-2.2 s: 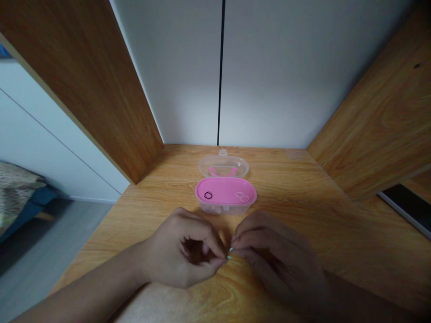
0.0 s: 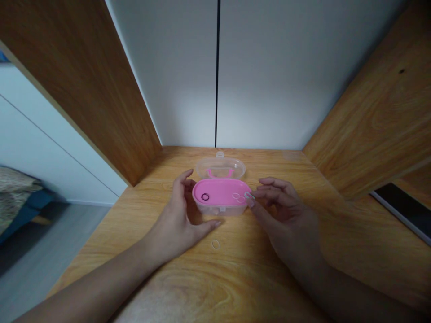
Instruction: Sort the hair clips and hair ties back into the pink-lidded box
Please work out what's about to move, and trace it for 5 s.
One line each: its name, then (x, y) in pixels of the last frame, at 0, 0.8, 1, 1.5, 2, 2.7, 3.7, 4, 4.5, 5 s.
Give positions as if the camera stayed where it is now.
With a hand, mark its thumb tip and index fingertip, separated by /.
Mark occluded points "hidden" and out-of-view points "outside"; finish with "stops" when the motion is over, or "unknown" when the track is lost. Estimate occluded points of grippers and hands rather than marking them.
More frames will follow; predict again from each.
clear plastic box with pink tray and handle: (222, 195) (226, 196) (223, 195) (224, 194) (224, 194) (224, 194) (224, 194) (224, 194) (223, 194) (236, 216)
light blue hair tie: (249, 196) (239, 187) stops
light blue hair tie: (249, 196) (239, 187) stops
pale yellow hair tie: (215, 244) (215, 244) (215, 244) (219, 254) (220, 253) (241, 236) (232, 240) (237, 232) (244, 207) (239, 209)
pale yellow hair tie: hidden hidden hidden hidden hidden (232, 252) (227, 237) (237, 232) (244, 207) (239, 209)
left hand: (219, 219)/(195, 170) (216, 215)/(197, 169) (212, 213)/(197, 170) (199, 229)/(189, 237) (202, 235)/(203, 242) (230, 249)/(226, 257) (225, 238)/(215, 238) (205, 217)/(202, 207) (216, 210)/(194, 172) (229, 240)/(215, 184)
right hand: (250, 197)/(250, 196) (257, 200)/(251, 194) (231, 246)/(218, 243) (228, 254)/(224, 258) (228, 252)/(228, 260) (247, 237)/(244, 239) (235, 243)/(227, 238) (239, 233)/(236, 231) (245, 209)/(244, 204) (239, 212)/(239, 204)

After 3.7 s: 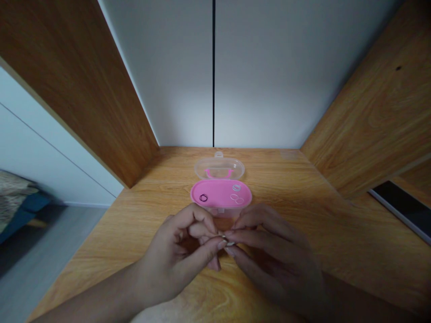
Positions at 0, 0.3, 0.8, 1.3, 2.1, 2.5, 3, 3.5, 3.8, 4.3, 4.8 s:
clear plastic box with pink tray and handle: (221, 196) (221, 196) (221, 195) (234, 217) (225, 200) (224, 201) (226, 202) (225, 201) (225, 201) (225, 200) (247, 178)
pale yellow hair tie: (230, 242) (234, 233) (242, 208) (237, 210) (221, 196) hidden hidden hidden hidden hidden hidden
pale yellow hair tie: (224, 239) (234, 233) (242, 208) (237, 210) (221, 196) hidden hidden hidden hidden hidden hidden
left hand: (222, 240)/(212, 240) (202, 219)/(199, 209) (213, 211)/(191, 173) (227, 241)/(212, 184) (215, 216)/(194, 172) (214, 218)/(198, 171) (212, 217)/(216, 182) (216, 220)/(207, 177) (219, 222)/(209, 176) (221, 217)/(212, 176) (207, 199)/(197, 174)
right hand: (233, 245)/(224, 240) (236, 235)/(233, 233) (243, 209)/(242, 205) (237, 212)/(237, 205) (233, 220)/(264, 162) (236, 217)/(231, 196) (237, 215)/(229, 205) (227, 220)/(230, 194) (227, 218)/(229, 185) (230, 218)/(229, 185) (247, 189)/(262, 164)

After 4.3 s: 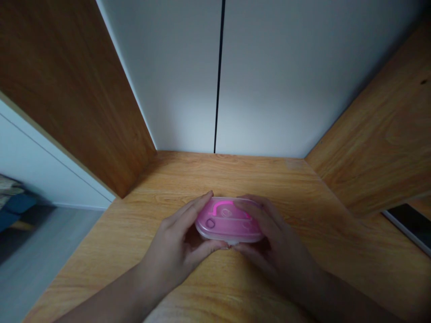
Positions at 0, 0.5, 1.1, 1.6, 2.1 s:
clear plastic box with pink tray and handle: (229, 221) (253, 193) (353, 189) (340, 183) hidden
left hand: (224, 242)/(215, 194) (208, 218)/(198, 188) (209, 222)/(208, 200) (194, 225)/(202, 241) (195, 230)/(191, 244)
right hand: (235, 242)/(234, 204) (253, 207)/(271, 180) (335, 186)/outside (318, 188)/(419, 197) unknown

